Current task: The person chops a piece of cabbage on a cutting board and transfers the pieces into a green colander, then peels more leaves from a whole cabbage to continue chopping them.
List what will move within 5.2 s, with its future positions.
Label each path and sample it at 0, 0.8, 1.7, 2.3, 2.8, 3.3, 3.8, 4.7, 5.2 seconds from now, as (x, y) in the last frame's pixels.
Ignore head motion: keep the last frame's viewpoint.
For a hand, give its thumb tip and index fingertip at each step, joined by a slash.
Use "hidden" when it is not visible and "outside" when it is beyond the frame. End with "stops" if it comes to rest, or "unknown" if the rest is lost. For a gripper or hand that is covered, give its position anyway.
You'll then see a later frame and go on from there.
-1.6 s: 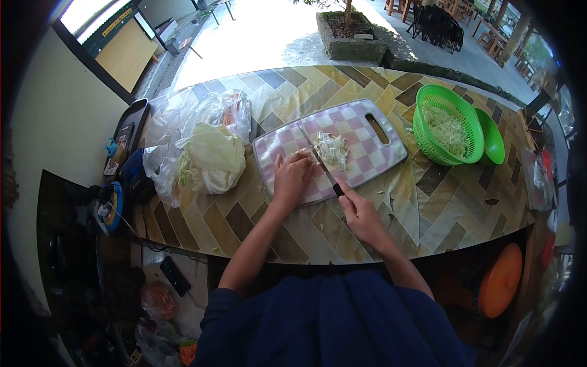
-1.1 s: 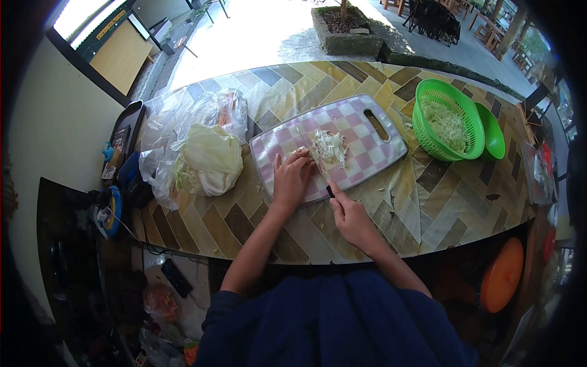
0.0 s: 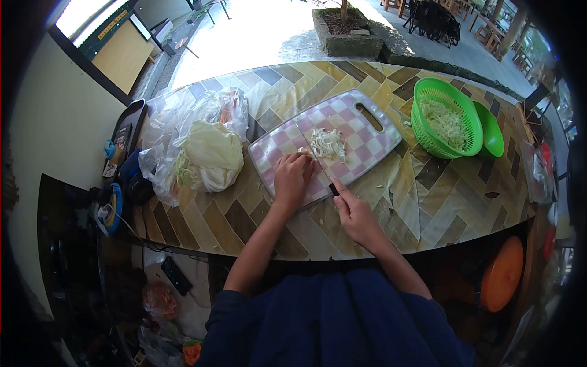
right hand: (336, 199)/(334, 178) (329, 193)/(327, 172) (333, 199)/(331, 178) (326, 197)/(325, 175) (334, 198)/(331, 178) (335, 195)/(333, 176) (327, 186)/(324, 166) (338, 196)/(332, 174) (337, 195)/(332, 173)

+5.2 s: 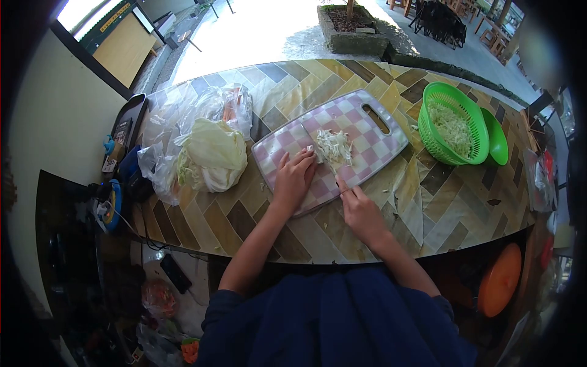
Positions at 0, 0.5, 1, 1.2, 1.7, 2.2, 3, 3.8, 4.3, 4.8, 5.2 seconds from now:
black-handled kitchen knife: (327, 163) (324, 166) (319, 160) (322, 164) (324, 164) (316, 157) (325, 165) (322, 162) (334, 164) (327, 165) (322, 166)
left hand: (315, 165)/(314, 158) (316, 165)/(315, 159) (316, 166)/(315, 160) (316, 166)/(315, 160) (315, 166)/(315, 159) (314, 165)/(314, 160) (314, 164)/(314, 159) (313, 164)/(312, 159) (313, 153)/(311, 149) (317, 171)/(316, 160) (318, 173)/(315, 160)
right hand: (343, 199)/(339, 176) (338, 204)/(335, 180) (332, 202)/(328, 174) (337, 205)/(333, 180) (345, 198)/(339, 177) (332, 192)/(327, 168) (347, 197)/(339, 176) (337, 193)/(331, 171) (351, 195)/(348, 176) (344, 196)/(341, 173) (335, 206)/(333, 181)

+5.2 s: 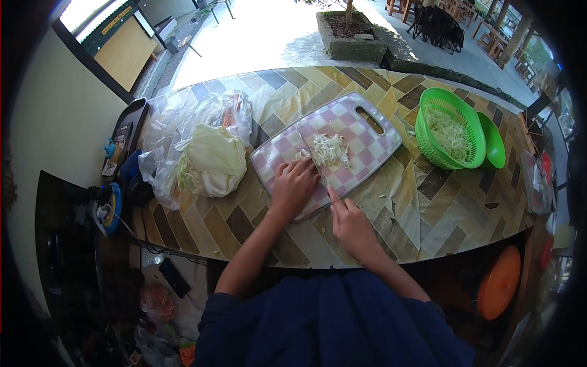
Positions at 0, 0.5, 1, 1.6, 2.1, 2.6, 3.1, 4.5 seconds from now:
right hand: (332, 211)/(330, 186) (328, 204)/(324, 177) (336, 199)/(334, 175) (328, 209)/(327, 184) (339, 202)/(335, 180) (337, 202)/(332, 181) (329, 199)/(325, 177) (340, 208)/(335, 186)

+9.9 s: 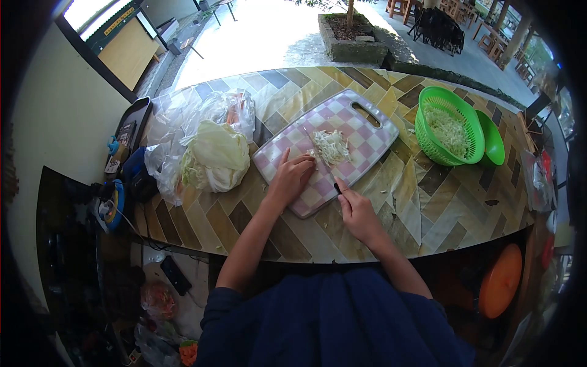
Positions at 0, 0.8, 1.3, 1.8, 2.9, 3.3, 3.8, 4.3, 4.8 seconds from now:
right hand: (340, 198)/(337, 176) (330, 196)/(327, 173) (340, 203)/(337, 179) (336, 206)/(333, 182) (333, 208)/(332, 185) (328, 198)/(326, 177) (344, 201)/(342, 181) (340, 205)/(336, 184) (336, 196)/(333, 174)

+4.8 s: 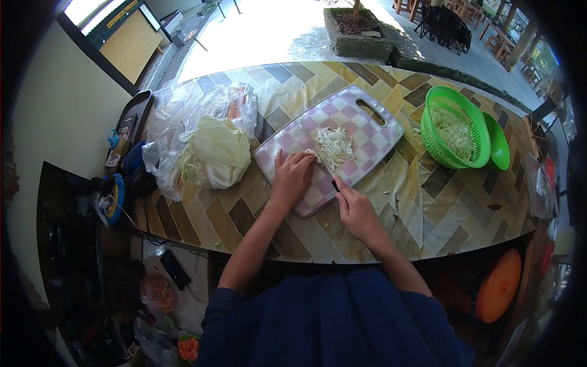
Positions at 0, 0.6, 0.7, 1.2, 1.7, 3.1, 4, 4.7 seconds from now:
left hand: (312, 166)/(314, 158) (315, 170)/(315, 163) (315, 170)/(315, 163) (314, 170)/(314, 162) (314, 170)/(314, 161) (313, 170)/(313, 161) (307, 160)/(307, 149) (305, 154)/(306, 148)
right hand: (337, 196)/(335, 173) (337, 207)/(334, 183) (336, 208)/(334, 183) (342, 200)/(340, 178) (339, 205)/(336, 182) (328, 195)/(327, 172) (332, 200)/(331, 178) (335, 189)/(333, 166)

